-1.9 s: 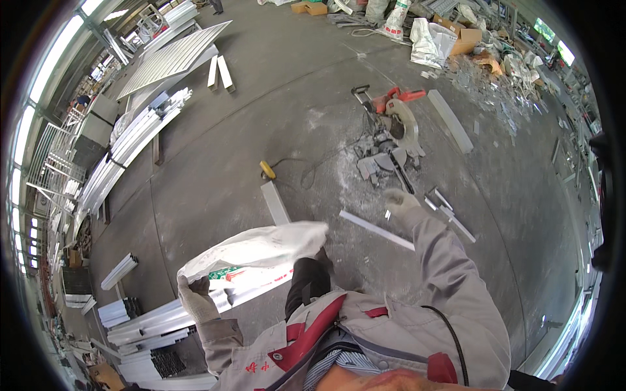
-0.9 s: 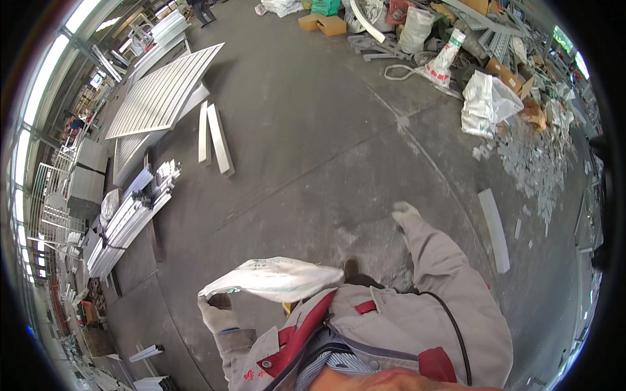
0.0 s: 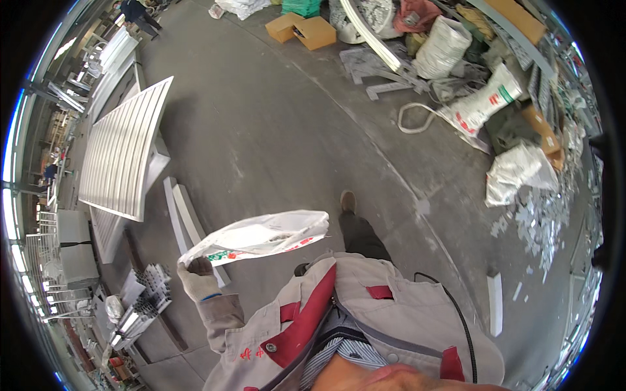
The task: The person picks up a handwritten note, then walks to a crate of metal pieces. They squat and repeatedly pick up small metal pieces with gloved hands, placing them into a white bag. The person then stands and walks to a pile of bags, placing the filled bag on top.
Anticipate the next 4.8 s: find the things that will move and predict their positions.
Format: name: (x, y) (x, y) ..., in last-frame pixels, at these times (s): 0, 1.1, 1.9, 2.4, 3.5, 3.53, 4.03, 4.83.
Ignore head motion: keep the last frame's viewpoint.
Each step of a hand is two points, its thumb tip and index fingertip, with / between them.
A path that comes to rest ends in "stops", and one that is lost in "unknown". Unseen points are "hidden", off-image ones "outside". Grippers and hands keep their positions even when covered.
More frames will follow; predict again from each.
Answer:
white woven sack with red and green print: (259, 238) outside outside outside outside outside outside outside
left hand: (178, 262)/(188, 259) outside outside outside outside outside outside outside
right hand: (411, 271)/(412, 267) outside outside outside (370, 1)/(372, 4) (370, 1)/(372, 4) (367, 8)/(368, 11) outside

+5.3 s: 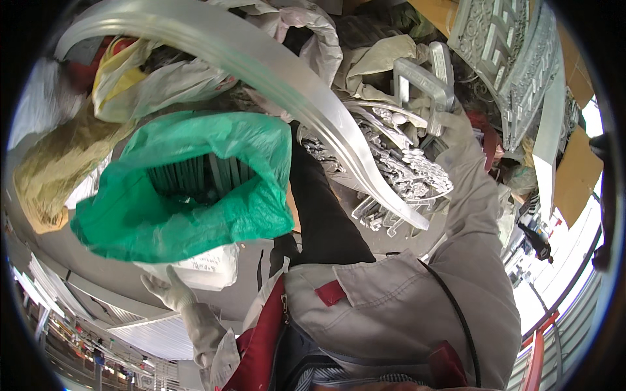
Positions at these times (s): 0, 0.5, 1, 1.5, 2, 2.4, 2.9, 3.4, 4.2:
U-shaped silver metal piece: (416, 80) (295, 218) (212, 275) (182, 309) (169, 238) (189, 244) (213, 250) hidden hidden
U-shaped silver metal piece: (441, 76) (348, 196) (218, 248) (229, 281) (228, 271) (187, 249) hidden hidden hidden
left hand: (165, 266)/(142, 275) (232, 294)/(225, 274) (236, 295)/(232, 273) (206, 317)/(200, 301) (175, 242)/(181, 239) (178, 250)/(175, 248) (202, 232)/(206, 231) (171, 219)/(175, 221) (167, 243)/(161, 241)
right hand: (434, 116)/(427, 94) (350, 282)/(320, 218) (243, 272)/(235, 268) (256, 302)/(252, 296) (252, 290)/(255, 277) (207, 275)/(204, 266) (245, 255)/(234, 230) (292, 171)/(292, 164) (284, 171)/(283, 162)

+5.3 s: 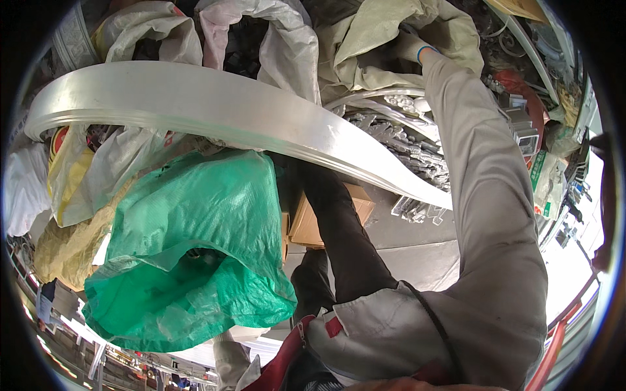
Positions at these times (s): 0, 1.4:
left hand: (211, 292)/(204, 289) (286, 362)/(270, 359)
right hand: (382, 50)/(381, 43) (329, 358)/(295, 362)

